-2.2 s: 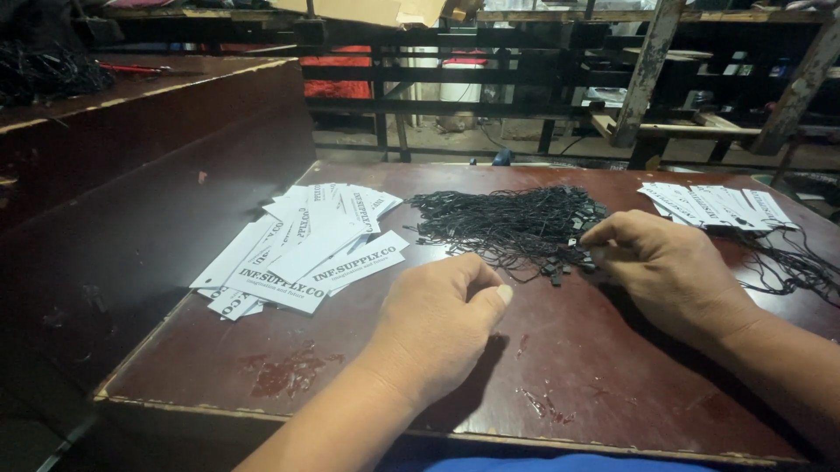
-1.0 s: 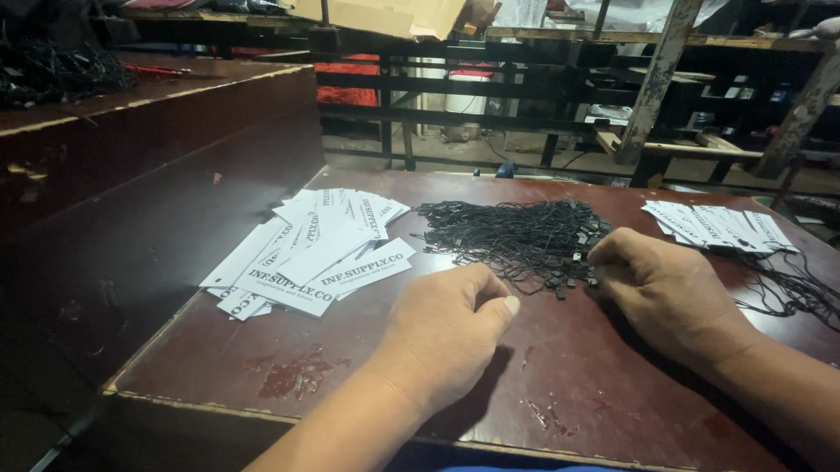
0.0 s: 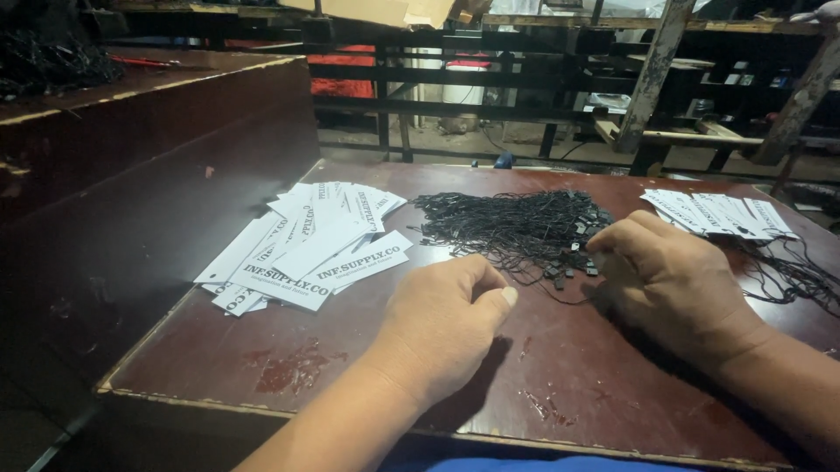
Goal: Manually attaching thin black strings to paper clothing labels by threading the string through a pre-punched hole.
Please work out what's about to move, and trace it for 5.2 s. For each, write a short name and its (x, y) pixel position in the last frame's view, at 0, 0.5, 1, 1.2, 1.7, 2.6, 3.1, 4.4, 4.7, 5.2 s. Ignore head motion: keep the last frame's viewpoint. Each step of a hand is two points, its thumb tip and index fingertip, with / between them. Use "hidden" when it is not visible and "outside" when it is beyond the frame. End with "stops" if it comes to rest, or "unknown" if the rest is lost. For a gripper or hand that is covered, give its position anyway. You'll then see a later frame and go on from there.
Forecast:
thin black tag string: (568, 303) (570, 302) (576, 304) (578, 303) (579, 302) hidden hidden (612, 311) (609, 311) hidden
left hand: (504, 294)/(508, 308) (502, 292)/(507, 310) (504, 292)/(509, 306) (504, 292)/(508, 308) (555, 326)/(547, 301) (595, 318)/(556, 288) (589, 318)/(552, 285) (589, 319)/(552, 285) (580, 315)/(548, 285) (367, 293)/(391, 282)
right hand: (591, 283)/(596, 255) (611, 293)/(610, 288) (645, 307)/(633, 304) (664, 298)/(647, 309) (653, 303)/(623, 296) (645, 307)/(621, 301) (642, 312)/(608, 298) (635, 313)/(641, 325) (622, 323)/(608, 317) (619, 318)/(617, 327)

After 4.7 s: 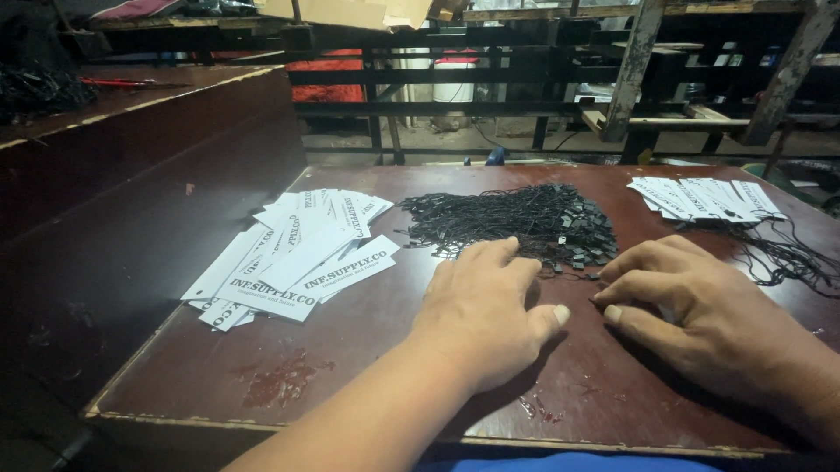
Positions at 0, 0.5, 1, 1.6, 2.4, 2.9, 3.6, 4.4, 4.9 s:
white INF.SUPPLY.CO paper label: (307, 253) (307, 253) (307, 253) (307, 253) (297, 245) (305, 247) (311, 240) (318, 240) (319, 235)
thin black tag string: (595, 303) hidden hidden hidden hidden hidden hidden (583, 275) (584, 275)
left hand: (564, 309)/(533, 280) (339, 302)/(366, 289) (133, 389)/(186, 361) (201, 212)/(233, 211) (324, 251)/(296, 244) (307, 236)/(294, 255) (315, 238)/(303, 243) (314, 242)/(315, 243) (322, 242)/(323, 222)
right hand: (607, 314)/(594, 309) (605, 309)/(605, 318) (606, 310)/(603, 316) (604, 311)/(600, 313) (573, 302)/(592, 304) (580, 299)/(587, 303) (569, 302)/(586, 311) (598, 286)/(578, 273) (602, 276)/(588, 281)

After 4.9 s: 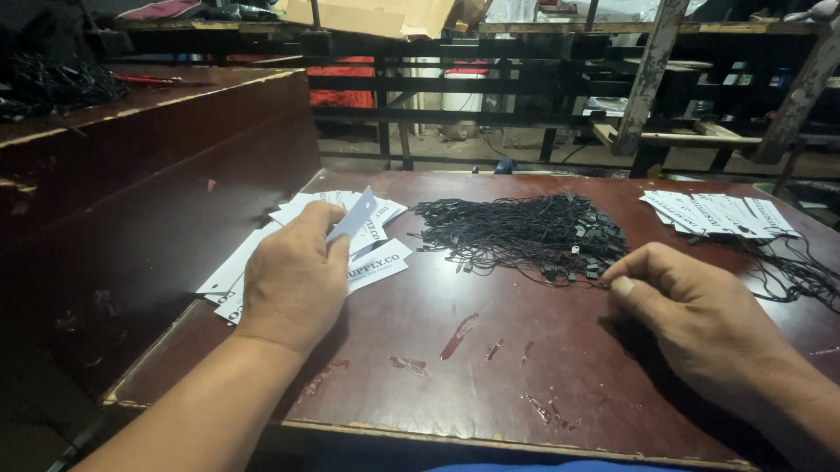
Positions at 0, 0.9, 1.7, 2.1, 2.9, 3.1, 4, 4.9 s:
white INF.SUPPLY.CO paper label: (339, 236) (455, 266) (520, 291) (523, 299) (516, 324) (512, 329) (515, 328) (511, 357)
thin black tag string: (600, 286) (603, 291) (550, 274) (546, 270) (538, 278) hidden hidden hidden
left hand: (340, 242)/(342, 223) (453, 243)/(458, 208) (541, 280)/(533, 227) (537, 273)/(541, 239) (536, 302)/(554, 286) (529, 282)/(553, 291) (521, 281)/(540, 292) (519, 285)/(517, 305)
right hand: (618, 287)/(603, 292) (611, 284)/(614, 308) (558, 253)/(559, 274) (551, 265)/(552, 283) (544, 278)/(544, 297) (539, 282)/(544, 302) (534, 285)/(545, 304) (532, 296)/(540, 309)

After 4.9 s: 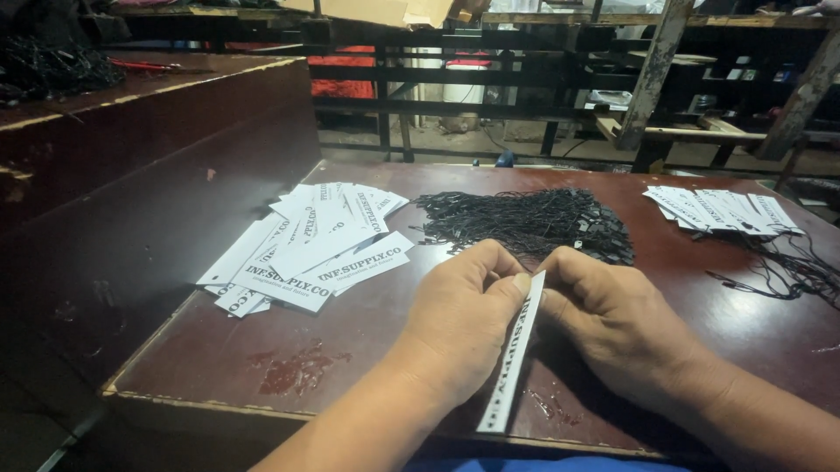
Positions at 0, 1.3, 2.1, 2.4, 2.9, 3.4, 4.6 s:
white INF.SUPPLY.CO paper label: (513, 351) (525, 357) (533, 356) (538, 359) (558, 347) (535, 340) (580, 231)
left hand: (523, 279)/(521, 299) (520, 278)/(511, 303) (521, 280)/(516, 300) (519, 283)/(514, 302) (506, 273)/(505, 295) (496, 274)/(502, 297) (479, 260)/(487, 270)
right hand: (536, 290)/(543, 304) (530, 292)/(540, 309) (532, 288)/(535, 305) (529, 291)/(532, 308) (519, 327)/(520, 306) (500, 362)/(510, 308) (545, 293)/(517, 278)

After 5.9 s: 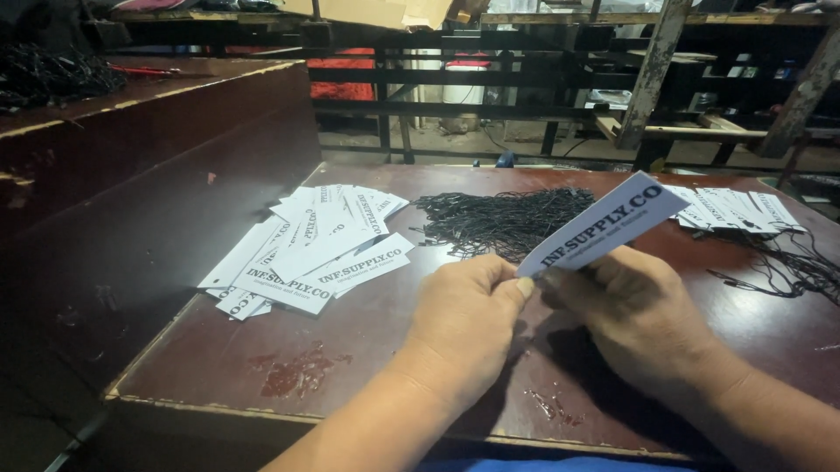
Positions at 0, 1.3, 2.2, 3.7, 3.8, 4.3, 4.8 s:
white INF.SUPPLY.CO paper label: (601, 226) (615, 212) (617, 208) (636, 197) (637, 198) (637, 200) (618, 214)
thin black tag string: (522, 321) (505, 262) (545, 283) stops
left hand: (525, 282)/(536, 300) (468, 259)/(460, 270) (522, 296)/(508, 309) (492, 298)/(489, 319) (496, 301)/(492, 322) stops
right hand: (549, 281)/(530, 275) (564, 259)/(562, 282) (566, 256)/(566, 281) (600, 230)/(593, 246) (599, 231)/(586, 235) (605, 236)/(603, 232) (587, 261)/(577, 223)

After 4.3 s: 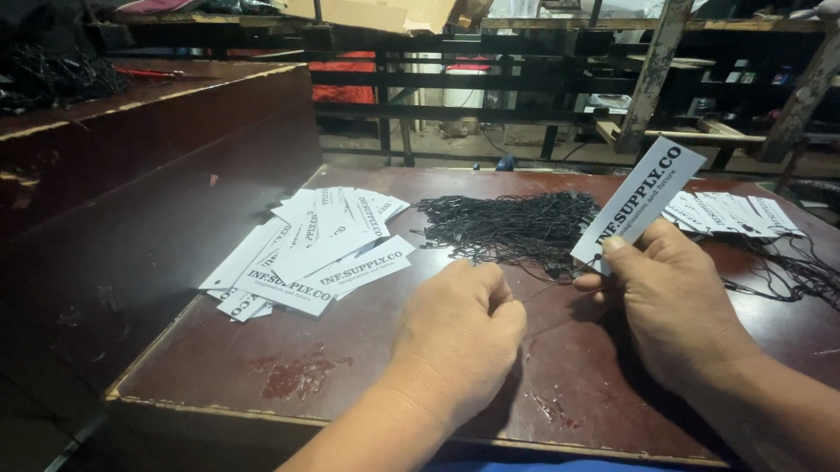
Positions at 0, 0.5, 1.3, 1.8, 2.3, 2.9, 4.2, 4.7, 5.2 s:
white INF.SUPPLY.CO paper label: (638, 205) (619, 218) (655, 197) (636, 201) (703, 179) (813, 178) (755, 196) (739, 213) (743, 208)
thin black tag string: (551, 288) (550, 289) (554, 278) (554, 282) (577, 274) (752, 277) (768, 273) (783, 266) hidden
right hand: (605, 241)/(604, 237) (588, 265)/(578, 227) (616, 243)/(621, 240) (612, 247)/(620, 233) (671, 228)/(677, 207) (813, 220)/(821, 214) (789, 221)/(793, 219) (797, 216)/(783, 220) (694, 263)/(662, 240)

